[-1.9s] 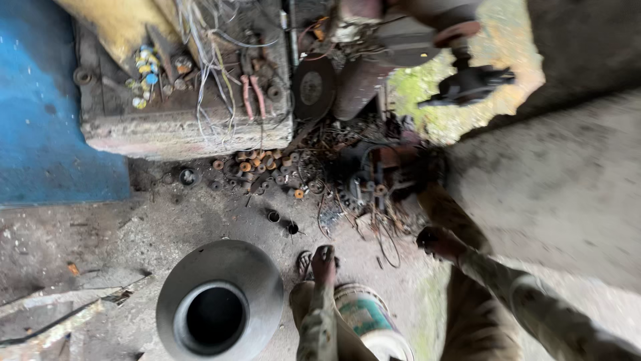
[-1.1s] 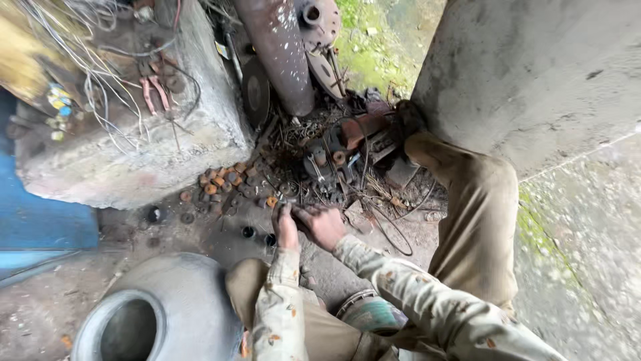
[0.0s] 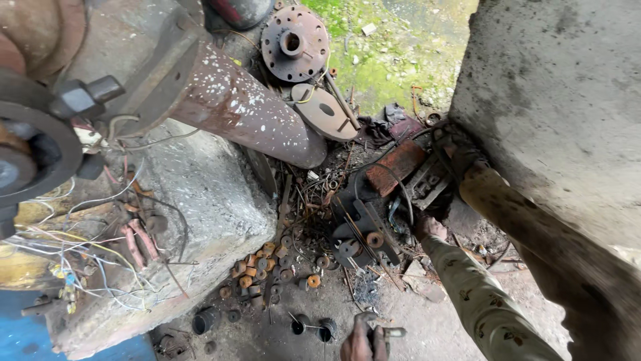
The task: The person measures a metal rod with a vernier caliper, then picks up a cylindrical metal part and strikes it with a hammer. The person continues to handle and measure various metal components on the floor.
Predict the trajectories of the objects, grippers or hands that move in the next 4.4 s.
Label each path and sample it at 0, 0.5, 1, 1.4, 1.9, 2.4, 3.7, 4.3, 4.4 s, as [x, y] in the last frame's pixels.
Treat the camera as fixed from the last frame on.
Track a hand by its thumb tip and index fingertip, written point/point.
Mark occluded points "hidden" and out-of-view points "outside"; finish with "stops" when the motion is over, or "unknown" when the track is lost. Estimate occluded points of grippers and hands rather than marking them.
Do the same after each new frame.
micrometer with blue frame: [379, 332] [372, 319] outside outside outside outside outside outside outside
left hand: [374, 326]/[371, 313] [374, 317]/[367, 305] outside outside outside outside outside outside outside
right hand: [414, 220]/[421, 217] [428, 220]/[436, 219] outside outside outside outside outside outside outside

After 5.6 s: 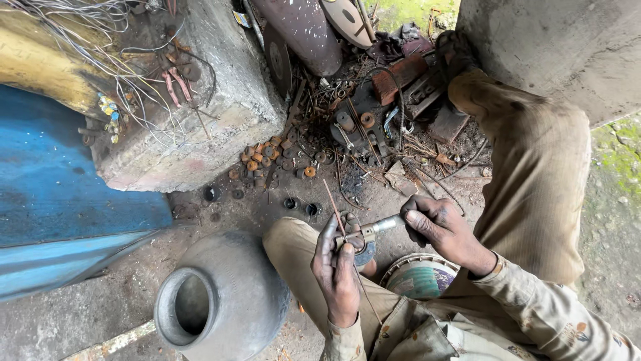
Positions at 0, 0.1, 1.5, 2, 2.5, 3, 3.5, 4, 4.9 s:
micrometer with blue frame: [368, 235] [369, 232] [373, 227] [372, 226] [374, 226] [376, 224] [375, 226] [374, 225] [368, 230]
left hand: [347, 245]/[334, 218] [349, 243]/[338, 214] [350, 237]/[345, 210] [346, 238]/[343, 209] [347, 237]/[345, 209] [348, 237]/[346, 210] [348, 237]/[345, 211] stops
right hand: [406, 214]/[410, 227] [408, 211]/[412, 226] [412, 202]/[413, 226] [412, 202]/[413, 226] [413, 200]/[416, 225] [414, 199]/[416, 224] [414, 201]/[415, 225] [413, 202]/[417, 225] [409, 214]/[412, 227]

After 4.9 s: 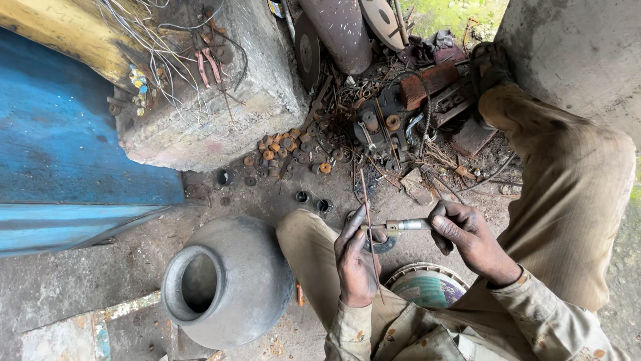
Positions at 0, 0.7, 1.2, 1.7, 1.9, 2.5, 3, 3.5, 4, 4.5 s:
micrometer with blue frame: [392, 230] [378, 249] [383, 250] [392, 258] [397, 258] [398, 267] [434, 229] [444, 220] [438, 217] [433, 215]
thin straight copper rod: [371, 235] [362, 259] [367, 263] [373, 283] [381, 273] [389, 249] [398, 181] [383, 139] hidden hidden
left hand: [362, 231]/[366, 205] [358, 242]/[361, 234] [364, 242]/[367, 233] [374, 241]/[379, 243] [378, 243]/[383, 243] [389, 254]/[392, 257] [398, 185]/[405, 188] [382, 151]/[378, 153] [383, 139]/[381, 147] [396, 162]/[395, 167]
right hand: [435, 218]/[436, 232] [405, 241]/[403, 255] [404, 249]/[397, 247] [411, 265]/[406, 256] [410, 264]/[406, 258] [405, 281]/[398, 267] [436, 238]/[433, 230] [454, 233]/[451, 222] [429, 231]/[438, 222] [425, 217]/[422, 207]

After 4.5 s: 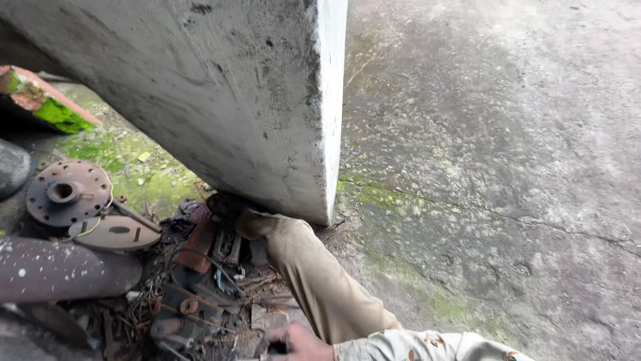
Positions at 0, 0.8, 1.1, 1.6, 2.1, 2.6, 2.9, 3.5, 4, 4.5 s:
micrometer with blue frame: [274, 351] [275, 353] outside outside outside outside outside stops
left hand: [224, 324]/[230, 324] outside outside outside outside outside outside outside outside outside
right hand: outside/[262, 354] outside/[281, 350] outside outside outside outside outside outside outside outside

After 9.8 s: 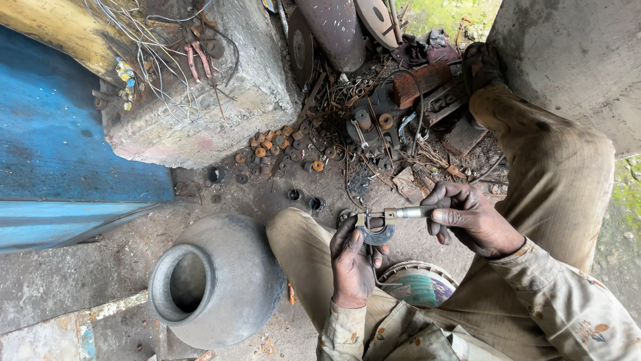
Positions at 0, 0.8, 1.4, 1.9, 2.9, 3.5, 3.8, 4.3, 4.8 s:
micrometer with blue frame: [388, 219] [388, 216] [391, 217] [395, 217] [396, 217] [384, 224] [378, 236] [403, 238] hidden
bent dark metal rod: [373, 259] [374, 258] [377, 261] [380, 260] [381, 259] [372, 267] [362, 278] [366, 259] [357, 192]
left hand: [355, 231]/[362, 217] [356, 229]/[363, 216] [361, 232]/[368, 218] [364, 233]/[369, 216] [365, 232]/[371, 217] [357, 234]/[368, 229] [354, 245]/[359, 234] [355, 226]/[370, 221] [353, 172]/[359, 172]
right hand: [435, 212]/[429, 208] [434, 205]/[426, 205] [437, 196]/[432, 204] [439, 196]/[431, 204] [439, 197]/[432, 205] [424, 218]/[420, 215] [404, 246]/[401, 229] [405, 238]/[400, 231] [435, 101]/[450, 96]

